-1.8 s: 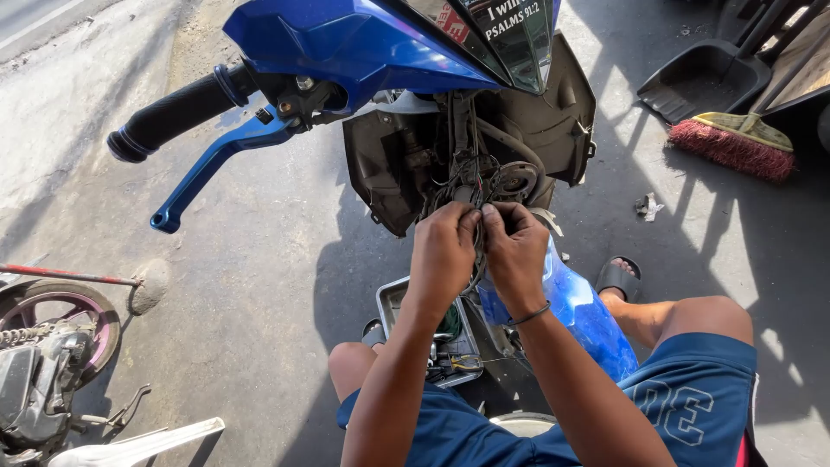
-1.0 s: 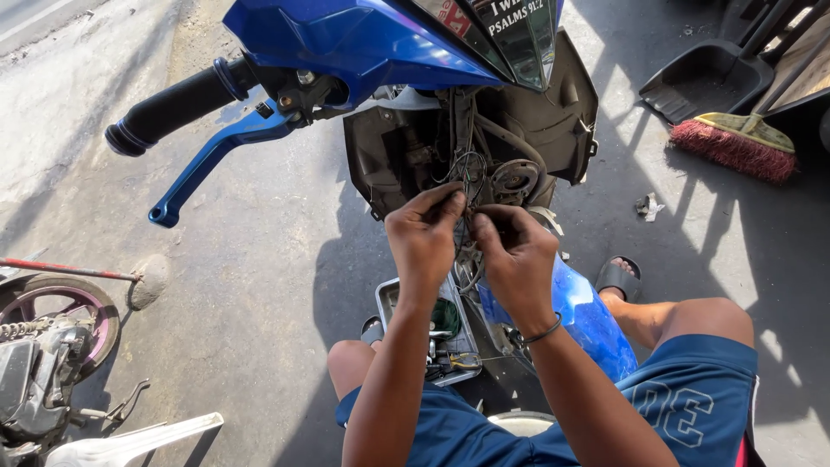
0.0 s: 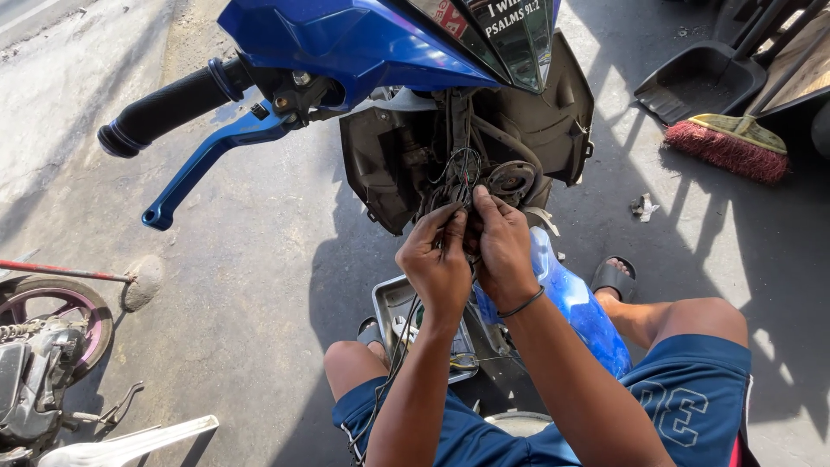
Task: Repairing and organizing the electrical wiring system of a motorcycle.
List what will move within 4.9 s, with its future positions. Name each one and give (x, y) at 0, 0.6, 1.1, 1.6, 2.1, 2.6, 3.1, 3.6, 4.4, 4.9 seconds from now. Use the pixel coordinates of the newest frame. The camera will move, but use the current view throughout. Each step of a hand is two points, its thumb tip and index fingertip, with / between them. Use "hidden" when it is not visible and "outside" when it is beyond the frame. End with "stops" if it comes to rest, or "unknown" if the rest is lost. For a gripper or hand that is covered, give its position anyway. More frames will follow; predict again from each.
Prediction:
left hand: (458, 210)/(459, 204) (465, 214)/(468, 207) (460, 225)/(461, 217) (465, 227)/(466, 221) (472, 239)/(473, 231) (471, 240)/(472, 233) (473, 248)/(474, 241) (443, 241)/(444, 233) (458, 255)/(461, 249) (461, 264)/(464, 261)
right hand: (477, 186)/(470, 211) (477, 187)/(468, 207) (491, 183)/(472, 210) (473, 182)/(462, 205) (486, 174)/(468, 210) (483, 183)/(473, 205) (489, 177)/(478, 210) (462, 183)/(464, 201) (474, 166)/(467, 193) (485, 160)/(479, 190)

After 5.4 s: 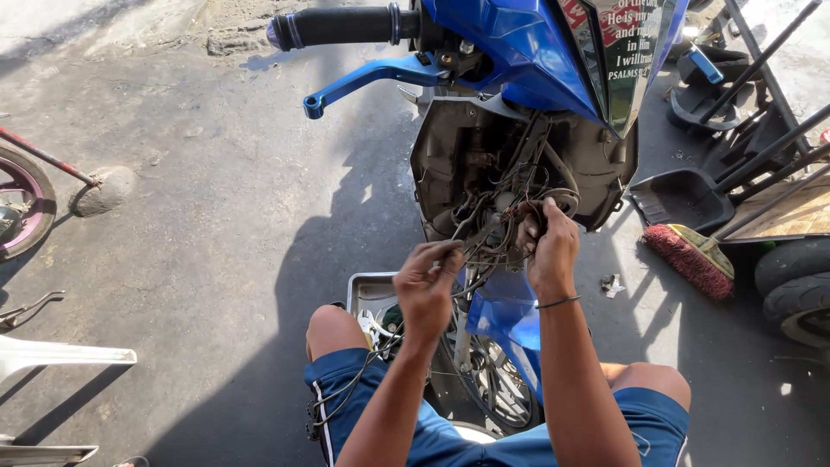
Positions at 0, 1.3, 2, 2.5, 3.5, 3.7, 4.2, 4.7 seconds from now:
black wiring harness bundle: (503, 218) (504, 214) (519, 202) (506, 203) (498, 198) (506, 198) stops
left hand: (456, 253)/(460, 248) (385, 218)/(380, 219) (537, 214)/(518, 186) (488, 182)/(500, 174) (488, 172)/(496, 172) (495, 172)/(502, 167) (511, 174)/(517, 162) (513, 176)/(513, 176)
right hand: (551, 201)/(520, 208) (537, 233)/(529, 225) (797, 339)/(805, 326) (742, 267)/(747, 260) (497, 169)/(505, 168) (508, 165)/(511, 171) (516, 176)/(523, 172) (511, 174)/(523, 172)

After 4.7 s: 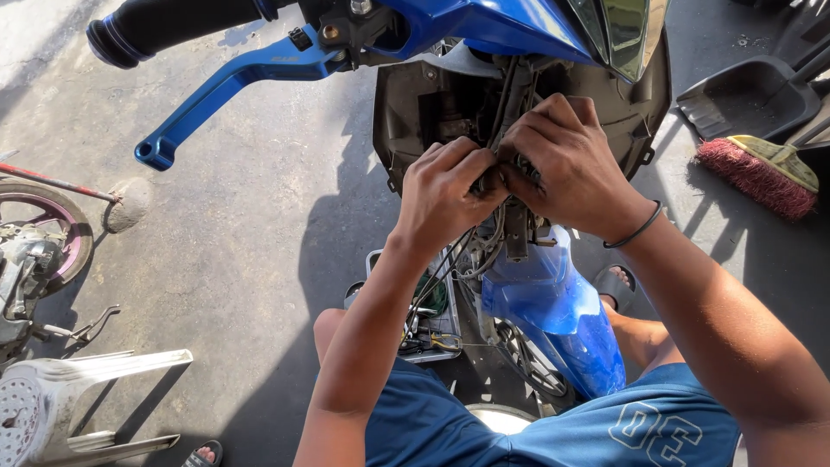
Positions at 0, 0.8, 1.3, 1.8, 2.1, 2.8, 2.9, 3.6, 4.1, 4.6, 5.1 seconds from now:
short thin wire piece: hidden hidden hidden hidden hidden hidden hidden hidden hidden (521, 207) (562, 301)
left hand: (496, 166)/(496, 166) (473, 161)/(471, 161) (462, 155)/(471, 143) (494, 159)/(501, 154) (510, 145)/(513, 151) (488, 160)/(496, 172) (491, 164)/(497, 167) (495, 178)/(494, 172) (500, 164)/(492, 192) (499, 162)/(505, 170) (480, 179)/(471, 202)
right hand: (493, 164)/(508, 160) (489, 158)/(495, 159) (508, 159)/(512, 162) (509, 158)/(513, 156) (493, 185)/(513, 148) (506, 170)/(511, 179) (507, 168)/(513, 179) (500, 180)/(507, 188) (511, 192)/(520, 203) (508, 205)/(514, 218) (615, 296)/(618, 295)

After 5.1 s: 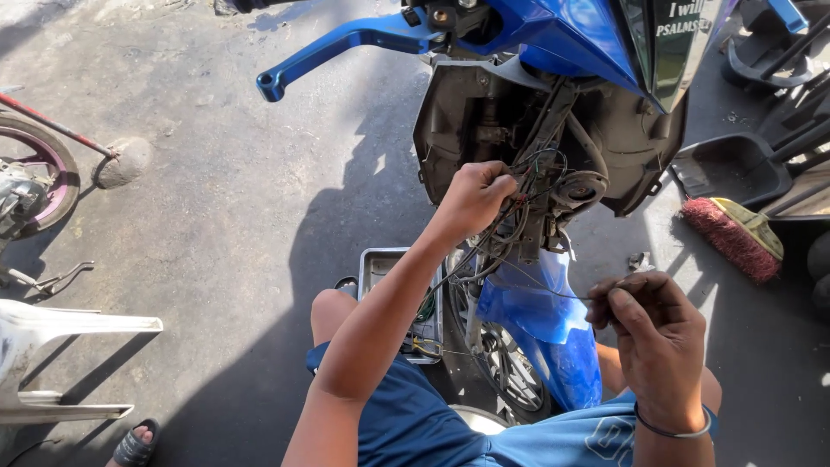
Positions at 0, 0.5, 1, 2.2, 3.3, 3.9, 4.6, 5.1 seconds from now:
black wiring harness bundle: (519, 201) (512, 202) (512, 202) (514, 211) (483, 206) (491, 204) (487, 204) (484, 203)
short thin wire piece: (571, 296) (522, 248) (379, 213) hidden hidden hidden hidden hidden
left hand: (509, 181)/(498, 199) (475, 223)/(481, 213) (387, 220)/(394, 221) (481, 218)/(491, 206) (477, 201)/(486, 193) (484, 197)/(489, 191) (485, 200)/(489, 193) (479, 194)/(467, 180)
right hand: (619, 296)/(622, 295) (560, 265)/(571, 249) (476, 264)/(482, 253) (460, 315)/(473, 328) (484, 174)/(479, 167) (487, 167)/(509, 152) (482, 167)/(489, 162) (484, 159)/(494, 151)

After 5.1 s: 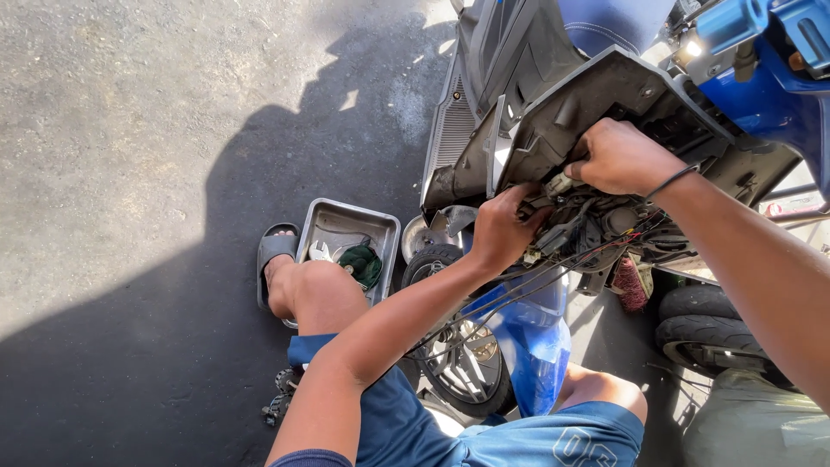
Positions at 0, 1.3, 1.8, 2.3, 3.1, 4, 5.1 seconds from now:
black wiring harness bundle: (586, 226) (584, 230) (566, 227) (561, 226) (563, 224) (581, 222) (594, 227)
left hand: (549, 203)/(537, 181) (536, 196)/(531, 195) (530, 185)/(521, 174) (525, 205)/(544, 173) (542, 189)/(562, 183) (534, 204)/(528, 212) (534, 200)/(523, 209)
right hand: (571, 168)/(576, 160) (664, 338)/(664, 311) (504, 235)/(491, 211) (509, 216)/(502, 195) (515, 220)/(514, 199) (530, 237)/(527, 228) (542, 237)/(548, 248)

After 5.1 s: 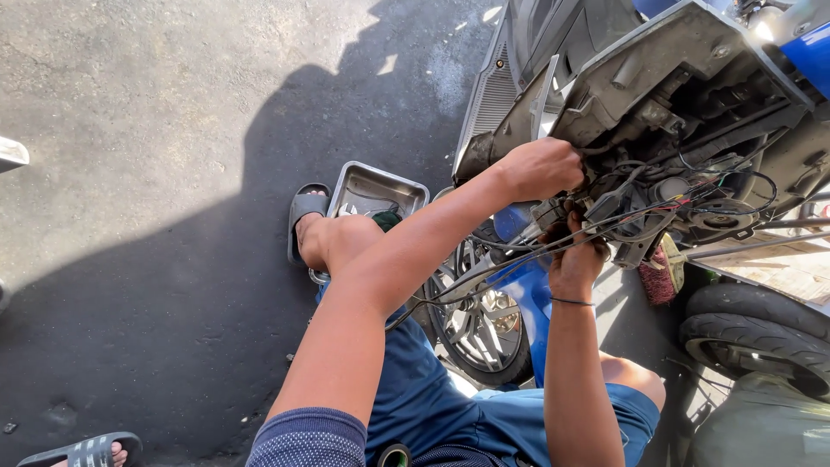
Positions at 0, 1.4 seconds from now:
right hand: (573, 212)/(577, 225) (565, 205)/(571, 209)

